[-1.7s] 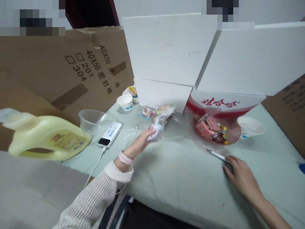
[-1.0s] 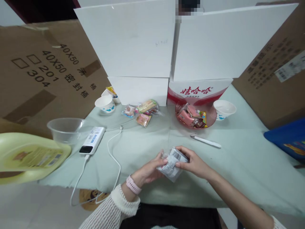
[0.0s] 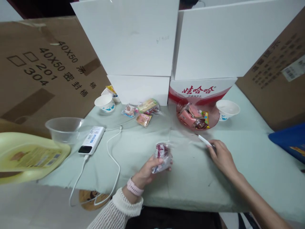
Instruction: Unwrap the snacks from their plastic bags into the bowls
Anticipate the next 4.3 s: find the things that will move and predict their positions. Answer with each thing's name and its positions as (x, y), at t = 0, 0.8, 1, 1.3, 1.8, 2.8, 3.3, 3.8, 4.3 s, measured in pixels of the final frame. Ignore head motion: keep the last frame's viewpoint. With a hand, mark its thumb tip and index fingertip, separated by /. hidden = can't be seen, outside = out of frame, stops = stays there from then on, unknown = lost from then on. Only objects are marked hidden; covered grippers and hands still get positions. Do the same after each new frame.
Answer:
white utility knife: (206, 142) (185, 172) (200, 146) (202, 144) stops
maroon and white snack packet: (163, 158) (156, 147) (158, 149) (163, 149) (169, 156) (170, 157) (170, 157) (172, 157) (179, 154)
clear plastic wrap: (163, 158) (159, 144) (160, 147) (164, 147) (169, 153) (168, 162) (159, 168) (168, 164) (163, 168)
left hand: (163, 160)/(169, 152) (151, 144)/(156, 142) (154, 146)/(158, 144) (165, 152)/(161, 144) (161, 153)/(161, 146) (155, 173)/(159, 174) (162, 175)/(168, 172) (158, 168)/(166, 162) (155, 153)/(159, 144)
right hand: (208, 144)/(207, 144) (187, 175)/(186, 177) (202, 149)/(202, 150) (188, 151)/(187, 146) (181, 160)/(173, 154) (195, 163)/(186, 162) (179, 165)/(180, 164) (181, 138)/(177, 137) (184, 158)/(179, 145)

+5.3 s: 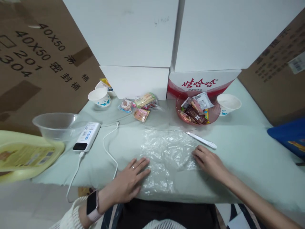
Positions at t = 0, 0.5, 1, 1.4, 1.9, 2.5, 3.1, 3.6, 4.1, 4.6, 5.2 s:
clear plastic wrap: (167, 158) (169, 165) (169, 167) (162, 142) (162, 140) (168, 156) (167, 153) (168, 156) (171, 171) (163, 156) (165, 151)
left hand: (137, 187)/(152, 172) (139, 189)/(150, 184) (137, 173)/(140, 177) (142, 140)/(140, 146) (138, 140)/(138, 145) (141, 152)/(141, 146) (172, 171)/(174, 156) (180, 186)/(183, 168) (161, 171)/(173, 172) (154, 170)/(153, 155) (168, 186)/(168, 159)
right hand: (196, 156)/(192, 156) (205, 191)/(201, 195) (201, 161)/(200, 165) (182, 134)/(182, 134) (191, 142)/(193, 131) (199, 160)/(190, 152) (194, 161)/(189, 152) (196, 179)/(192, 179) (194, 185)/(187, 157) (174, 150)/(175, 137) (185, 164)/(178, 162)

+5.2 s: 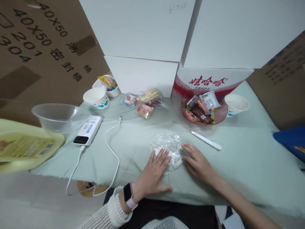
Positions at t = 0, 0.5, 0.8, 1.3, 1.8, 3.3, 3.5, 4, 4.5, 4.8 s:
white utility knife: (206, 140) (206, 140) (206, 140) (206, 140) (206, 140) (206, 140) (206, 140) (202, 140) (187, 154) (174, 157)
clear plastic wrap: (168, 149) (172, 154) (169, 152) (172, 151) (171, 155) hidden (238, 103) stops
yellow and orange snack packet: (145, 111) (145, 111) (145, 111) (145, 111) (145, 111) (145, 111) (145, 111) (146, 117) (160, 146) (162, 147)
clear plastic wrap: (145, 111) (145, 111) (145, 111) (145, 111) (145, 111) (145, 111) (145, 111) (146, 117) (162, 145) (162, 145)
left hand: (171, 184)/(172, 157) (162, 165)/(168, 163) (158, 152)/(155, 140) (168, 167)/(169, 150) (171, 156)/(175, 154) (167, 154)/(173, 152) (156, 131)/(157, 123) (149, 121)/(145, 113) (147, 138)/(161, 134) (154, 147)/(158, 135)
right hand: (189, 163)/(182, 161) (189, 161)/(185, 160) (183, 150)/(182, 141) (181, 157)/(178, 150) (185, 158)/(180, 152) (225, 100)/(228, 109) (233, 106)/(230, 111) (206, 144)/(205, 144) (191, 161)/(184, 160) (178, 166)/(173, 156)

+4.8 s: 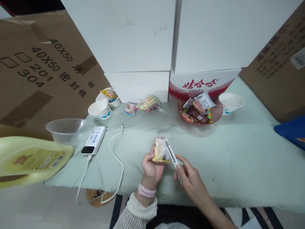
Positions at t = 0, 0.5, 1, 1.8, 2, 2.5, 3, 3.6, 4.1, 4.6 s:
white utility knife: (173, 159) (202, 140) (208, 140) stops
yellow and orange snack packet: (161, 150) (163, 149) (172, 155) (177, 155) (177, 158) (177, 158) (177, 158) (176, 158) (193, 150) (200, 104)
clear plastic wrap: (162, 148) (163, 148) (172, 153) (174, 154) (170, 155) (175, 158) (173, 149) (175, 164) (175, 163) (176, 162)
left hand: (153, 151)/(157, 139) (159, 146)/(156, 138) (170, 160)/(165, 149) (157, 151)/(156, 153) (156, 158)/(151, 148) (161, 144)/(162, 144) (161, 156)/(164, 151) (158, 167)/(164, 158) (162, 174)/(161, 152) (154, 191)/(163, 177)
right hand: (177, 167)/(173, 158) (204, 144)/(203, 140) (184, 150)/(182, 152) (197, 158)/(194, 160) (198, 163)/(195, 158) (193, 144)/(191, 147) (196, 156)/(193, 153) (189, 167)/(183, 157) (195, 154)/(187, 143) (203, 141)/(198, 135)

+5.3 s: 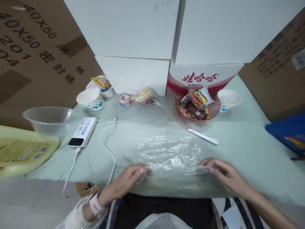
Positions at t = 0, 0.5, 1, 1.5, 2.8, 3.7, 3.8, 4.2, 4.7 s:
clear plastic wrap: (172, 156) (167, 151) (171, 147) (172, 148) (158, 148) (162, 151) (164, 156) (164, 153) (168, 151)
left hand: (144, 169)/(148, 177) (144, 144)/(144, 153) (146, 149)/(151, 141) (159, 155)/(157, 136) (149, 149)/(152, 147) (156, 173)/(162, 159) (153, 170)/(161, 162) (155, 161)/(159, 159) (154, 151)/(156, 145)
right hand: (207, 166)/(207, 171) (191, 141)/(192, 134) (196, 143)/(197, 133) (193, 160)/(191, 147) (166, 141)/(165, 134) (177, 165)/(172, 164) (177, 172)/(171, 163) (178, 169)/(173, 157) (181, 149)/(179, 142)

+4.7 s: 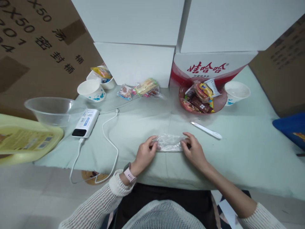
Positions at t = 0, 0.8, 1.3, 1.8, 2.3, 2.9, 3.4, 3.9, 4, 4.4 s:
clear plastic wrap: (170, 143) (172, 146) (171, 151) (205, 127) (220, 109) (237, 88) stops
green biscuit packet in clear wrap: (147, 87) (147, 87) (147, 87) (147, 87) (147, 87) (145, 89) (155, 111) (166, 139) (165, 140) (168, 143)
left hand: (156, 143)/(158, 137) (164, 151)/(169, 146) (166, 149)/(168, 143) (169, 150)/(175, 148) (155, 144)/(161, 141) (139, 98)/(135, 85) unknown
right hand: (183, 142)/(182, 135) (180, 148)/(177, 143) (174, 151)/(173, 146) (215, 121)/(214, 117) (227, 93)/(226, 98) (195, 123)/(191, 118) (189, 126)/(184, 120) (175, 142)/(170, 135) (170, 142)/(166, 138) (183, 142)/(183, 146)

